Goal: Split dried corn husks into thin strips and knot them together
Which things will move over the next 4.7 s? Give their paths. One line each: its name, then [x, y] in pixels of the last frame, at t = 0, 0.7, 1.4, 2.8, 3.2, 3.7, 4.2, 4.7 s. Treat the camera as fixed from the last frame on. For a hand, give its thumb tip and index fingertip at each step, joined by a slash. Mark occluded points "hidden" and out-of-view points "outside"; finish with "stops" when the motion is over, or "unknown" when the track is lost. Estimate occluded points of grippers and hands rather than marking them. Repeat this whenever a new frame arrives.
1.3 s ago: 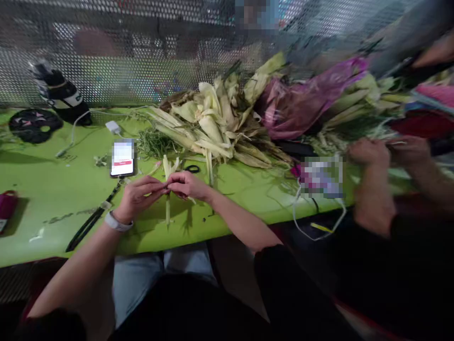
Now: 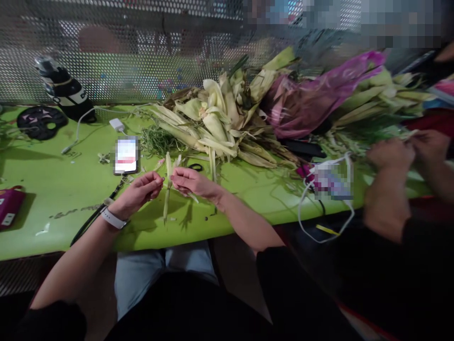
knotted bundle of corn husk strips: [169, 181] [160, 170] [175, 168] [178, 163] [171, 173] [173, 177] [171, 178] [179, 166]
left hand: [164, 180]/[160, 184] [168, 182]/[169, 185] [173, 184]/[171, 186] [175, 171]/[173, 177] [174, 178]/[176, 175] [168, 185]/[166, 173] [162, 180]/[159, 186] [138, 150]/[146, 155]
right hand: [170, 179]/[176, 186] [172, 207]/[177, 210] [171, 167]/[172, 170] [180, 161]/[181, 169] [167, 179]/[164, 170] [175, 169]/[178, 170] [174, 170]/[176, 174] [176, 162]/[174, 163]

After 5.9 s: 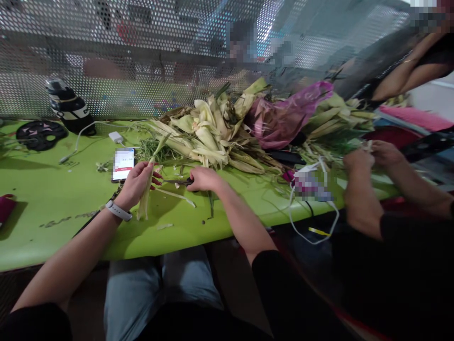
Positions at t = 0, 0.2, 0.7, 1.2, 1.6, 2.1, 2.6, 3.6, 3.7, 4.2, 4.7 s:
black-handled scissors: [182, 181] [184, 183] [185, 184] [181, 169] [177, 170] stops
right hand: [188, 189]/[192, 183] [192, 189]/[195, 184] [196, 191]/[195, 185] [183, 178]/[188, 169] [179, 179]/[183, 172] stops

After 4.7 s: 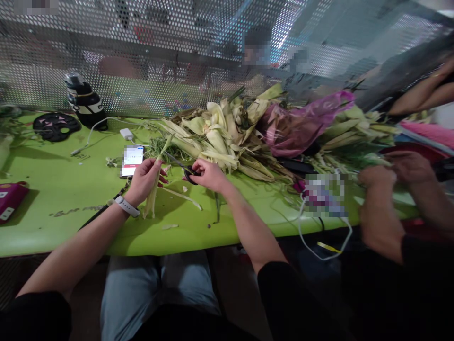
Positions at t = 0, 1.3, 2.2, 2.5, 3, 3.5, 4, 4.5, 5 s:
knotted bundle of corn husk strips: [156, 169] [160, 164] [162, 166] [163, 167] [166, 173] [169, 176] [171, 181] [171, 175] [169, 170]
black-handled scissors: [186, 170] [187, 167] [181, 170] [182, 169] [198, 157] [188, 175] [193, 177] [193, 177] hidden
left hand: [163, 161]/[163, 167] [163, 162]/[157, 146] [167, 166]/[160, 149] [167, 166]/[162, 150] [165, 167]/[169, 170] [176, 175]/[172, 171] [176, 174]/[175, 177] [171, 169]/[169, 172] [172, 171]/[170, 171]
right hand: [187, 179]/[192, 174] [192, 168]/[191, 179] [185, 173]/[185, 182] [184, 174]/[187, 181] [194, 165]/[205, 166] [189, 178]/[191, 176] [207, 150]/[207, 159] [168, 186]/[174, 188] [178, 176]/[182, 179]

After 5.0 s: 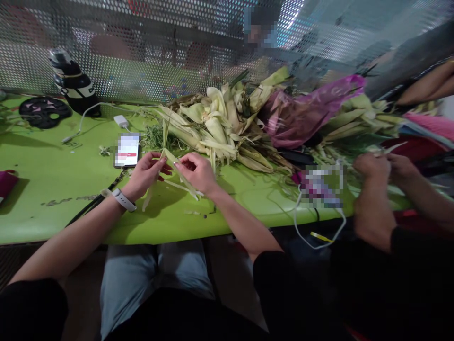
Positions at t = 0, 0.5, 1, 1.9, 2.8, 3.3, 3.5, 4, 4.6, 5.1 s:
knotted bundle of corn husk strips: [165, 159] [169, 160] [165, 157] [158, 160] [163, 158] [162, 159] [172, 167] [166, 159] [168, 164] [162, 165]
left hand: [168, 160]/[166, 160] [171, 164]/[165, 158] [168, 162]/[164, 160] [161, 154]/[168, 155] [162, 153]/[164, 162] [168, 164]/[158, 155] [170, 166]/[169, 163] [166, 162]/[166, 154] [169, 164]/[168, 164] [162, 158]/[165, 154]
right hand: [173, 165]/[177, 168] [172, 172]/[178, 174] [175, 165]/[179, 167] [171, 172]/[170, 169] [173, 168]/[177, 167] [172, 171]/[176, 169] [170, 176]/[175, 173] [176, 167]/[176, 175] [180, 165]/[180, 163] [174, 171]/[165, 166]

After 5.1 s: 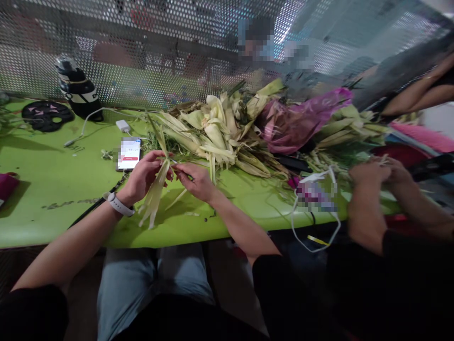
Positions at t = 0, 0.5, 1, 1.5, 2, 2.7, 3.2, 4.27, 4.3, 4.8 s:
knotted bundle of corn husk strips: [165, 169] [163, 176] [164, 171] [165, 171] [170, 167] [171, 166] [170, 166] [165, 159] [164, 159] [166, 165]
left hand: [165, 162]/[168, 158] [170, 163]/[168, 173] [166, 161]/[169, 159] [165, 159]/[166, 159] [169, 164]/[170, 161] [169, 167]/[168, 170] [169, 167]/[169, 168] [162, 158]/[160, 158] [161, 157]/[159, 159] [165, 161]/[161, 167]
right hand: [176, 175]/[168, 170] [182, 175]/[176, 180] [172, 177]/[167, 175] [165, 180]/[169, 176] [176, 166]/[178, 172] [174, 168]/[177, 176] [172, 173]/[174, 168] [164, 162]/[163, 162] [163, 162]/[163, 163] [163, 170]/[163, 170]

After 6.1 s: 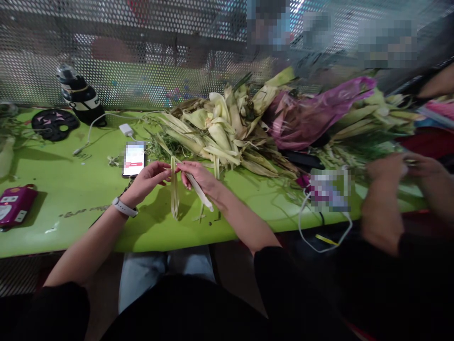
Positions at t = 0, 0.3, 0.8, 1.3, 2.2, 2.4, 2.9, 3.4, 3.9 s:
knotted bundle of corn husk strips: [174, 170] [170, 175] [167, 168] [193, 165] [189, 168] [185, 168] [166, 159] [172, 164] [172, 162]
left hand: [172, 173]/[171, 170] [171, 173]/[169, 176] [167, 167]/[163, 166] [177, 195]/[174, 198] [175, 176]/[177, 167] [177, 182]/[179, 171] [166, 169]/[163, 162] [169, 173]/[166, 170] [172, 176]/[167, 174]
right hand: [174, 165]/[176, 172] [172, 167]/[175, 174] [181, 159]/[179, 159] [189, 171]/[188, 167] [191, 161]/[188, 164] [189, 162]/[184, 165] [166, 192]/[159, 192] [170, 175]/[169, 177] [175, 172]/[176, 172]

